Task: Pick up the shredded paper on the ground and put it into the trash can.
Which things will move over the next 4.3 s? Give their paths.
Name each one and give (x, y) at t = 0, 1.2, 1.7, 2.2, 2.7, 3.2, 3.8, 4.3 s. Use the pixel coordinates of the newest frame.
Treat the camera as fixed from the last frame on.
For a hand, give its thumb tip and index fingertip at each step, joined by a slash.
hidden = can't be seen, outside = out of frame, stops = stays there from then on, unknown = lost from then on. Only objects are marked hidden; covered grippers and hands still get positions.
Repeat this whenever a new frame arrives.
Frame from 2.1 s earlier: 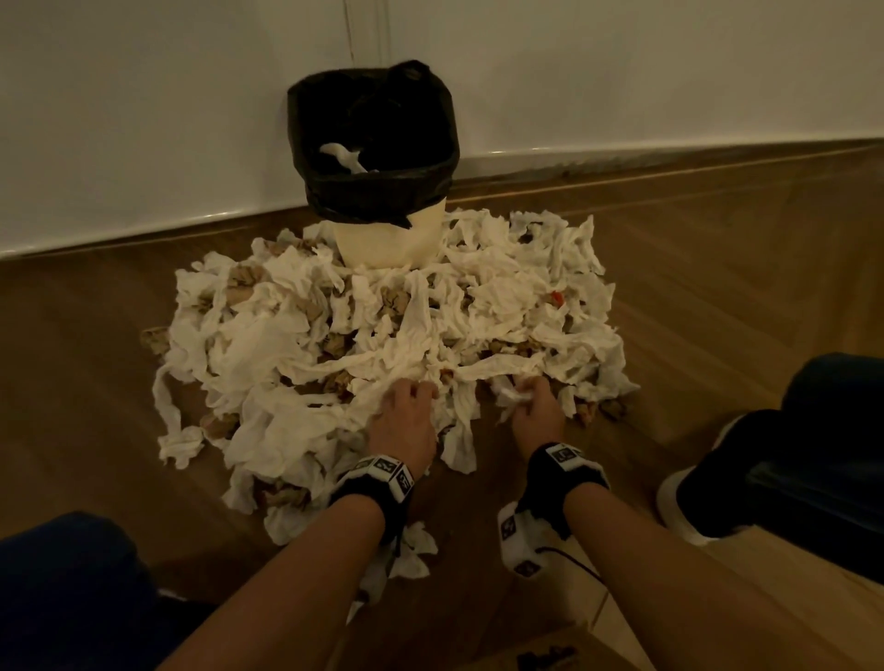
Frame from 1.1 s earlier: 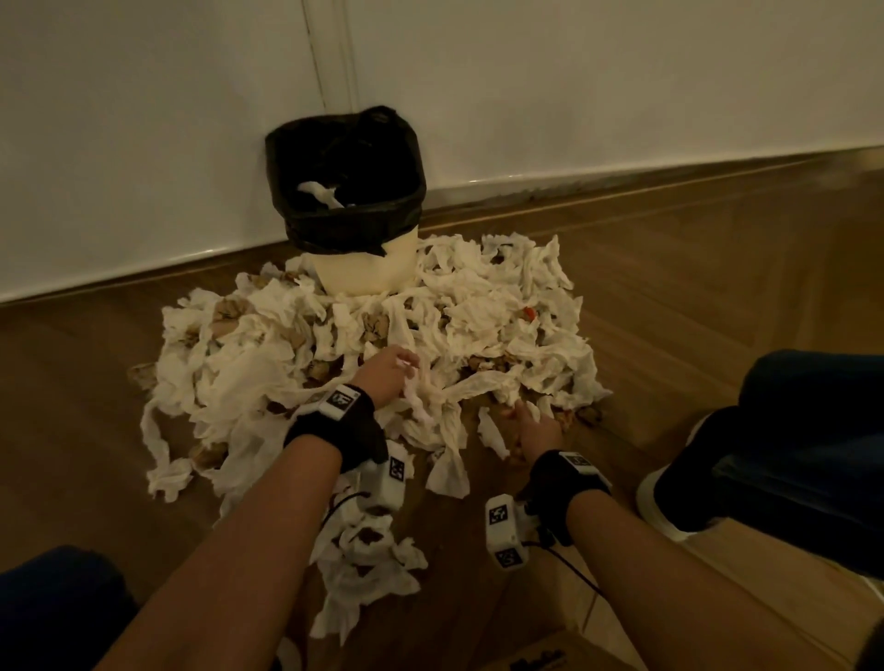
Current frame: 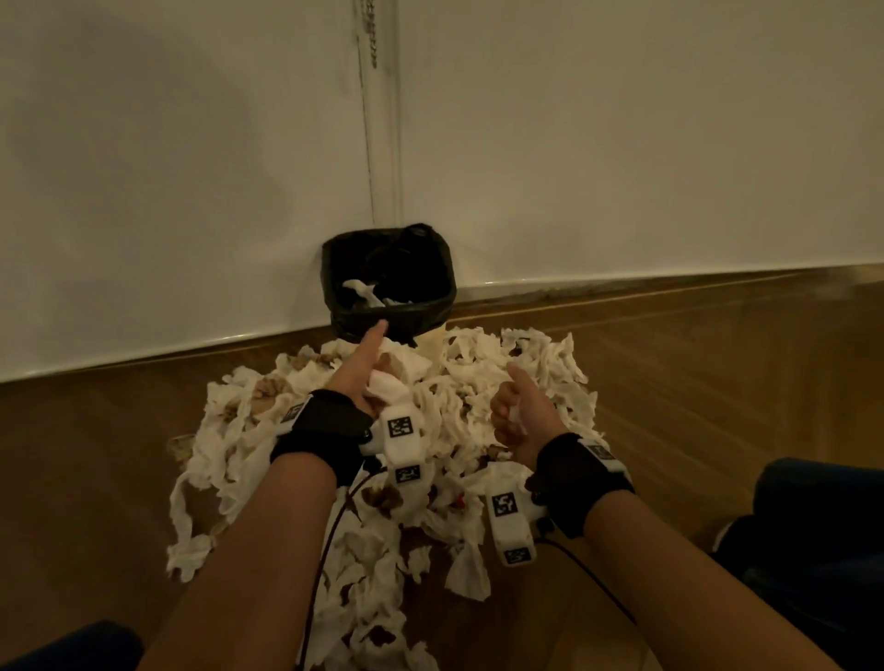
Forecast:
crumpled white paper wad: (388, 382) (370, 266) hidden hidden hidden hidden hidden hidden
small white paper wad: (514, 412) (420, 266) hidden hidden hidden hidden hidden hidden
bunch of white paper shreds: hidden hidden hidden (469, 483) (474, 519) (473, 525) (474, 530) (440, 460)
narrow white paper scrap: (507, 524) (507, 524) (507, 524) (507, 524) (504, 517) (504, 525) (525, 530) (522, 531)
left hand: (390, 328)/(406, 358) (365, 247)/(374, 255) (336, 257)/(332, 252) (482, 504)/(490, 500) (469, 576)/(483, 534) (467, 563)/(481, 525) (465, 544)/(476, 517) (431, 449)/(447, 445)
right hand: (507, 366)/(512, 402) (412, 246)/(418, 253) (489, 270)/(480, 267) (542, 497)/(535, 486) (514, 522)/(521, 510) (489, 534)/(505, 503) (525, 527)/(520, 519) (531, 533)/(512, 525)

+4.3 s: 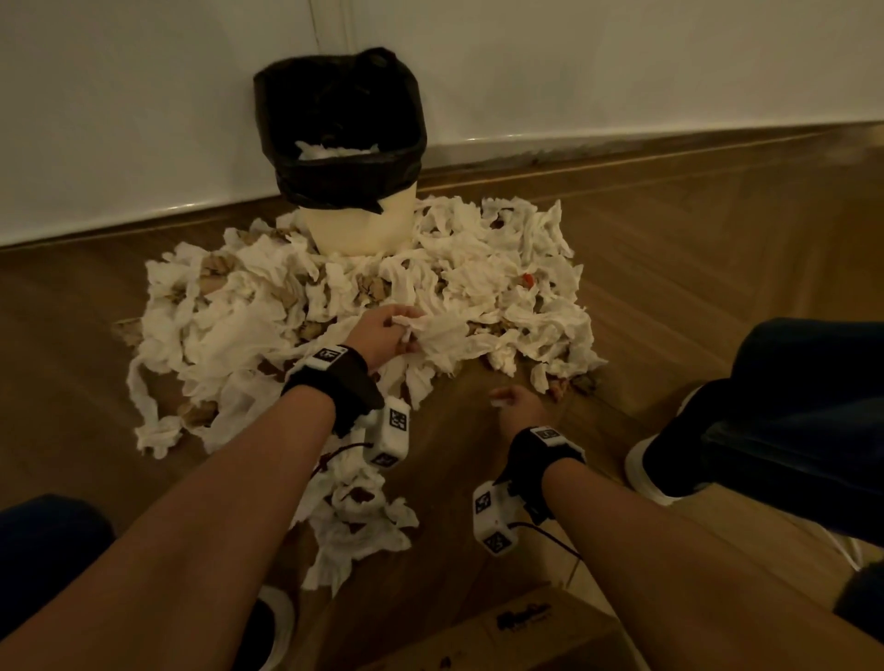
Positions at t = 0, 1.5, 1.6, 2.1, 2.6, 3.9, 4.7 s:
bunch of white paper shreds: (414, 336) (329, 296) (329, 293) (349, 280) (351, 286) (308, 89) (322, 140)
narrow white paper scrap: (499, 401) hidden hidden hidden (504, 404) (366, 64) hidden
long white paper strip: hidden (427, 385) (426, 385) (444, 402) (494, 389) stops
left hand: (404, 326)/(421, 321) (336, 253)/(352, 268) (342, 252)/(354, 266) (351, 256)/(357, 270) (353, 261)/(365, 270) (298, 74)/(279, 58) (357, 166)/(368, 157)
right hand: (508, 404)/(488, 398) (435, 404)/(437, 388) (435, 401)/(437, 389) (491, 399)/(490, 398) (497, 406)/(503, 401) (394, 59)/(373, 67) (469, 151)/(462, 192)

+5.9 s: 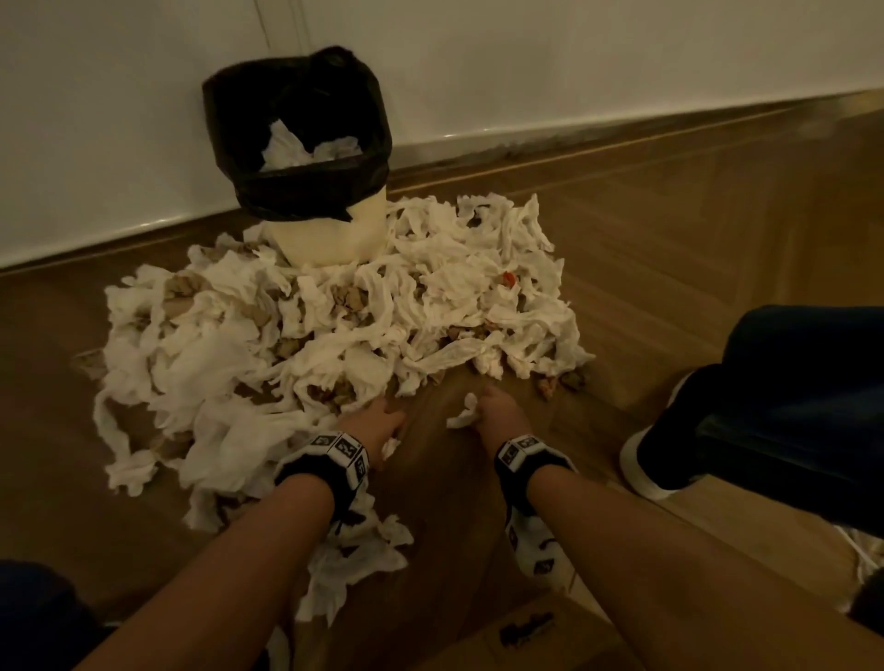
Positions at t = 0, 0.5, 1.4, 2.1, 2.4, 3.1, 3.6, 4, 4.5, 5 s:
small white paper scrap: (391, 445) (407, 421) (314, 192) hidden hidden hidden hidden hidden hidden hidden
crumpled white paper piece: hidden hidden hidden hidden hidden (332, 321) (326, 327) (306, 333) (297, 321) (281, 230)
twisted white paper shred: (453, 356) (453, 356) (453, 356) (453, 356) (453, 356) (432, 323) (426, 369) (455, 355) (453, 356) (422, 187)
left hand: (374, 460)/(393, 432) (394, 421)/(404, 407) (312, 186)/(335, 201) (286, 105)/(283, 142) (307, 159)/(306, 180) (319, 321)/(341, 320) (334, 313)/(330, 348) (316, 331)/(308, 320) (285, 328)/(294, 305) (282, 238)/(298, 232)
right hand: (472, 402)/(475, 404) (477, 420)/(470, 415) (408, 241)/(400, 234) (345, 113)/(341, 55) (387, 176)/(374, 158) (429, 324)/(420, 313) (431, 405)/(418, 388) (449, 373)/(456, 350) (448, 349)/(440, 346) (409, 196)/(399, 204)

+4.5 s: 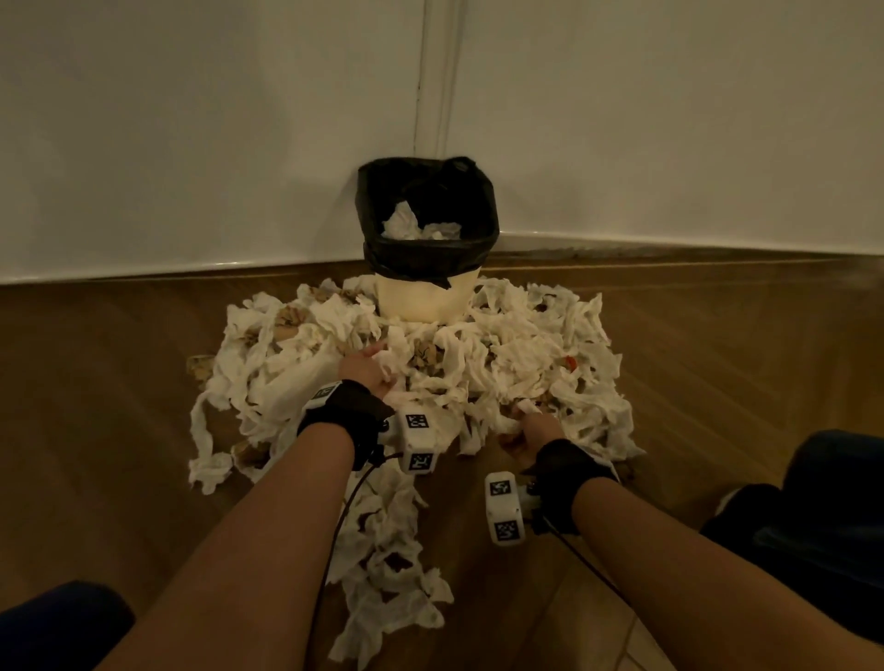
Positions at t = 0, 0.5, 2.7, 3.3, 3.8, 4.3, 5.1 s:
crumpled white paper piece: (385, 364) (400, 286) hidden hidden hidden hidden hidden
twisted white paper shred: (514, 423) (522, 272) hidden hidden hidden hidden hidden
torn white tissue piece: (376, 623) hidden (404, 600) (393, 604) (397, 587) (399, 574) (442, 223)
left hand: (376, 368)/(384, 349) (403, 293)/(411, 290) (373, 600)/(338, 593) (387, 627)/(354, 611) (387, 565)/(398, 588) (382, 566)/(376, 570) (410, 226)/(429, 215)
right hand: (513, 415)/(509, 411) (512, 278)/(505, 283) (433, 582)/(443, 591) (429, 596)/(436, 604) (414, 566)/(423, 583) (451, 564)/(439, 567) (474, 214)/(468, 225)

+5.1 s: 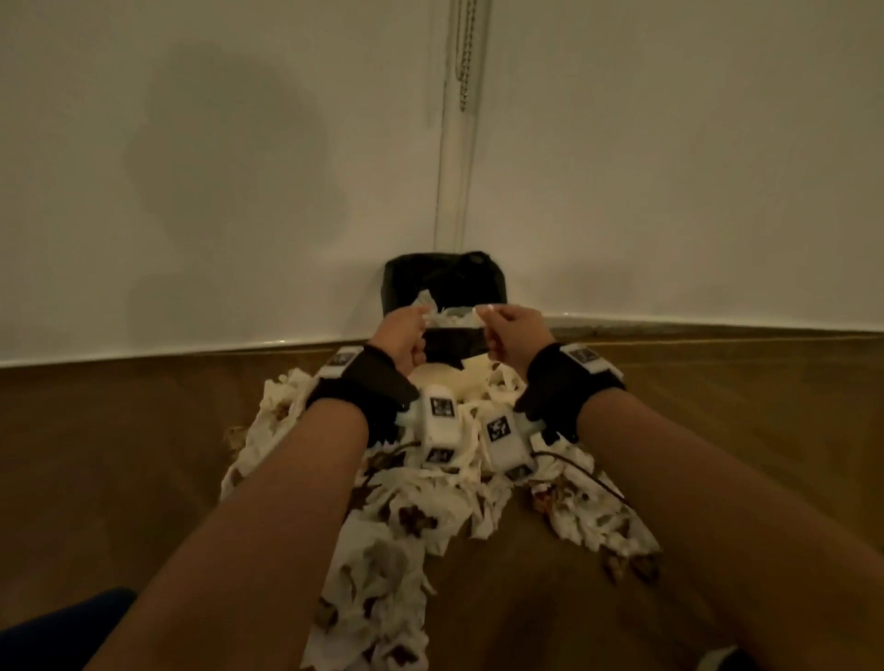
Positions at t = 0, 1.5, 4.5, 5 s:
clump of white tissue shreds: (368, 663) (368, 663) (411, 617) (410, 589)
left hand: (420, 320)/(438, 311) (409, 426)/(413, 439) (355, 627)/(339, 657) unknown
right hand: (478, 310)/(472, 319) (519, 445)/(505, 448) (481, 604)/(480, 611) unknown

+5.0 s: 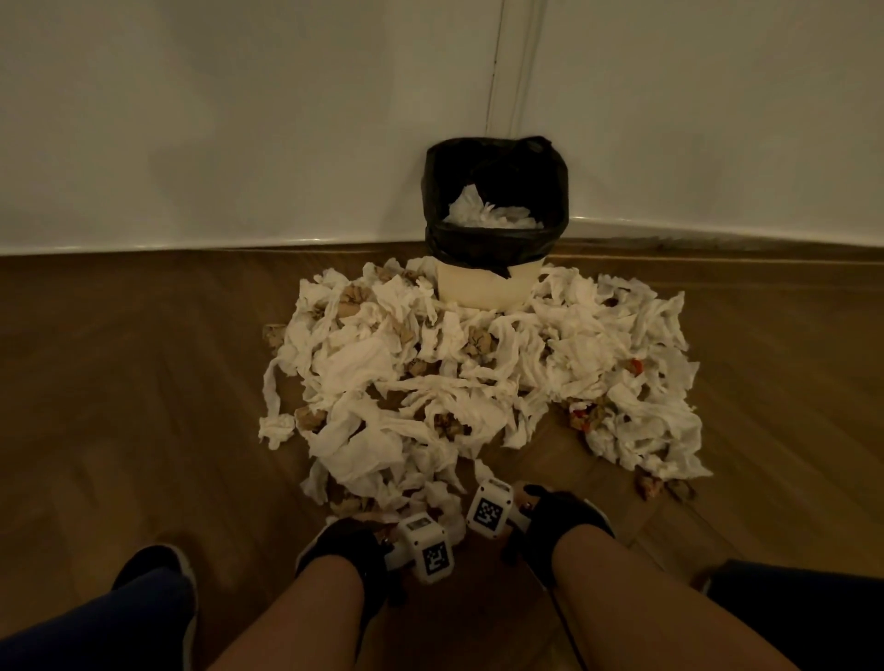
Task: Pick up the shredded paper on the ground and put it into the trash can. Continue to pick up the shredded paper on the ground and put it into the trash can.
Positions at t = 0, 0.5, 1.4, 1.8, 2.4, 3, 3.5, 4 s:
clump of white tissue shreds: (443, 489) (443, 464) (493, 215) stops
crumpled white tissue scrap: hidden hidden hidden (389, 531) (389, 531) (370, 524) (375, 526) (360, 525)

